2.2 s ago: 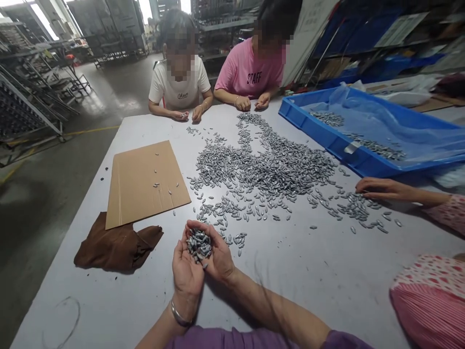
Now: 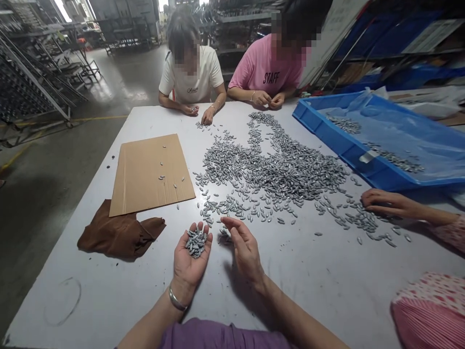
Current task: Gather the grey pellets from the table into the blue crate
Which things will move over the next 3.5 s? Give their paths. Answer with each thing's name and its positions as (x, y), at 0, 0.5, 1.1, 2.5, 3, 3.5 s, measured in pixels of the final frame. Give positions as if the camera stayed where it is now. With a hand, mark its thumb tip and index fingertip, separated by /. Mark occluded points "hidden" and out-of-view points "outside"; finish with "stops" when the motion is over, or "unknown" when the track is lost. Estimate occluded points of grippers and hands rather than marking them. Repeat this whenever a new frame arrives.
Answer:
handful of grey pellets: (195, 242) (179, 233) (171, 235) (175, 236) stops
left hand: (190, 233)/(191, 226) (174, 226)/(174, 219) (166, 225)/(167, 222) (171, 226)/(172, 224) stops

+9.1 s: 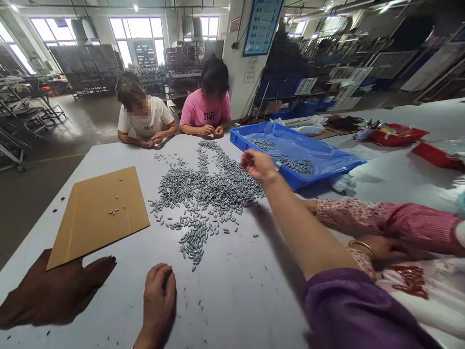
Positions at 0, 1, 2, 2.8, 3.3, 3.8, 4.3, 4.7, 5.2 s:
handful of grey pellets: (194, 243) (194, 243) (194, 243) (194, 243) (194, 243) (194, 243) (194, 243) (181, 255) (179, 264)
left hand: (172, 276)/(171, 272) (162, 254)/(163, 253) (162, 250)/(163, 251) stops
right hand: (240, 148)/(247, 154) (215, 260)/(208, 249) (199, 254)/(192, 243) (208, 258)/(203, 245) (208, 259)/(203, 246) (208, 258)/(203, 245) (207, 259)/(201, 247) (192, 252)/(186, 238) (194, 273)/(186, 265)

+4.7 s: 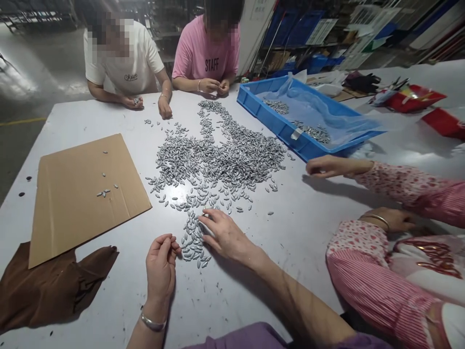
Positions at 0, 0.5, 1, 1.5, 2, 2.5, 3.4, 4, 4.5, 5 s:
handful of grey pellets: (193, 241) (192, 254) (191, 261) (199, 257) (192, 256) (177, 261) (146, 281) (134, 260) stops
left hand: (170, 239)/(170, 238) (171, 239)/(169, 238) (163, 239)/(165, 240) (188, 269)/(174, 234) (187, 265)/(182, 237) (183, 256)/(184, 244) (161, 245)/(162, 247) (134, 243)/(137, 226) (131, 242)/(140, 226) (138, 240)/(144, 228)
right hand: (205, 236)/(196, 221) (210, 259)/(200, 251) (196, 247)/(185, 237) (222, 265)/(220, 248) (206, 262)/(196, 237) (189, 257)/(181, 245) (185, 247)/(178, 239) (204, 248)/(198, 242) (195, 240)/(188, 235) (188, 230)/(186, 235)

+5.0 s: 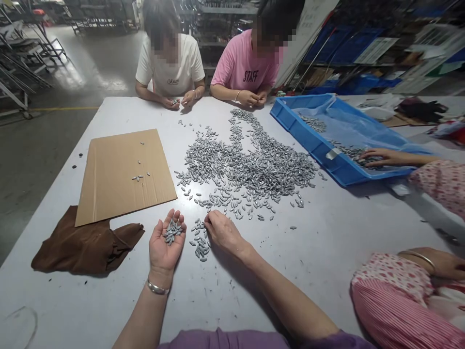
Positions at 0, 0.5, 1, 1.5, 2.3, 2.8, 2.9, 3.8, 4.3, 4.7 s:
handful of grey pellets: (171, 231) (188, 240) (180, 238) (168, 230) (173, 233) (177, 241) (179, 244) (175, 235) stops
left hand: (164, 221)/(170, 212) (205, 234)/(201, 235) (184, 226)/(181, 229) (157, 223)/(164, 211) (161, 223)/(168, 213) (182, 231)/(182, 226) (180, 229)/(180, 225) (171, 224)/(173, 220) (170, 224)/(172, 216) (170, 225)/(173, 215)
right hand: (209, 223)/(207, 227) (207, 237)/(206, 237) (210, 236)/(209, 232) (187, 252)/(184, 235) (197, 233)/(201, 242) (169, 235)/(176, 237) (177, 230)/(179, 228) (218, 248)/(216, 246) (220, 242)/(216, 246) (215, 238)/(212, 240)

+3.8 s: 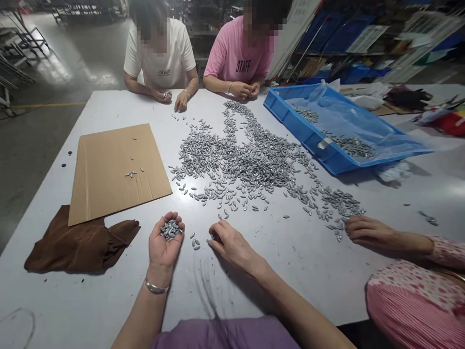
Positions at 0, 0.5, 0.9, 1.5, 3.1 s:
right hand: (213, 240)/(211, 238) (215, 234)/(212, 238) (210, 231)/(207, 233) (198, 241)/(193, 234) (191, 234)/(189, 233)

